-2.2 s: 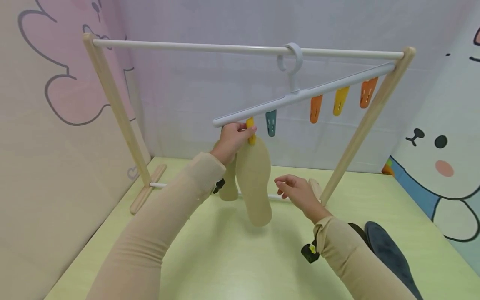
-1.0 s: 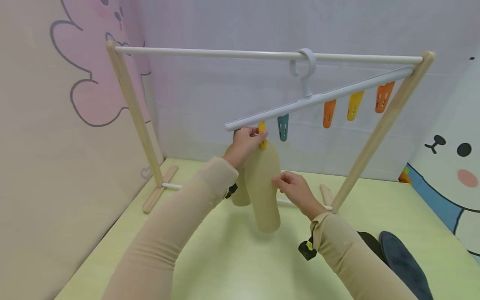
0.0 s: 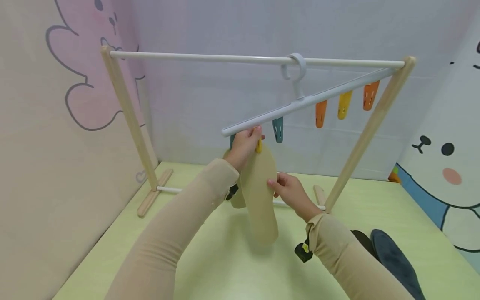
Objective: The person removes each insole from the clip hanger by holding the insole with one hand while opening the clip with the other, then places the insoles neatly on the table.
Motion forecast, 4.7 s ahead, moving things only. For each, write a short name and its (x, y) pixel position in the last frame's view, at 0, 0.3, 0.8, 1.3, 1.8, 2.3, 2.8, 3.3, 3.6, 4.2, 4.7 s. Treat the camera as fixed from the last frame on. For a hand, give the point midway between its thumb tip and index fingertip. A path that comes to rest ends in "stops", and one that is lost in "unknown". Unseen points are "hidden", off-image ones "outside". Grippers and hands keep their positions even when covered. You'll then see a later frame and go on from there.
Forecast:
beige insole: (260, 192) (259, 192) (261, 191) (261, 194) (263, 195) (264, 197) (268, 196) (271, 198) (272, 199) (277, 200) (285, 203)
right hand: (267, 184) (267, 184) (267, 184) (269, 186) (271, 188) (273, 188) (276, 188) (280, 189) (281, 190) (285, 192) (293, 194)

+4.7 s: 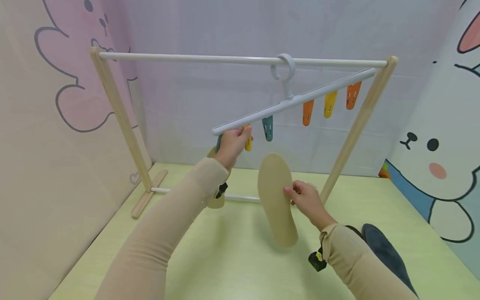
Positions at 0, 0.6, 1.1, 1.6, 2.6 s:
beige insole: (277, 200) (292, 202) (308, 208) (317, 217) (339, 233)
right hand: (284, 191) (299, 195) (314, 200) (323, 205) (345, 218)

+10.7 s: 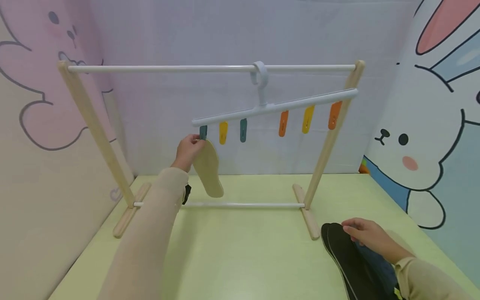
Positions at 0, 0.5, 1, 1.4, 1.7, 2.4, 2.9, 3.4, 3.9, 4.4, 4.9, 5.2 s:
beige insole: (208, 167) (215, 171) (210, 183) (214, 186) (210, 187) (217, 184) (218, 188) (222, 190) (223, 196) (229, 194) (232, 197) (234, 199)
white hanger with colored clips: (263, 109) (264, 108) (264, 109) (266, 110) (263, 110) (265, 109) (266, 108) (269, 108) (274, 108) stops
left hand: (202, 139) (206, 135) (203, 138) (203, 139) (200, 137) (206, 143) (207, 144) (211, 146) (215, 147) (220, 141) stops
right hand: (341, 224) (331, 220) (311, 216) (287, 209) (274, 204) (247, 195) (238, 190) (234, 192) (231, 193) (233, 190) (237, 193) (239, 195)

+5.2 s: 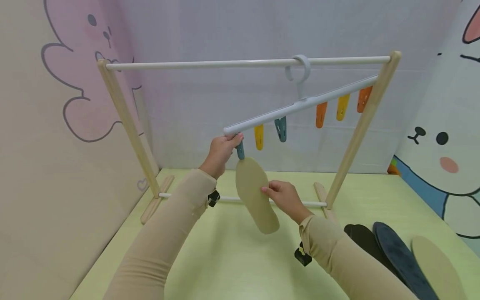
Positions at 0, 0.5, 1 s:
beige insole: (256, 195) (260, 197) (266, 197)
right hand: (260, 191) (264, 193) (271, 193)

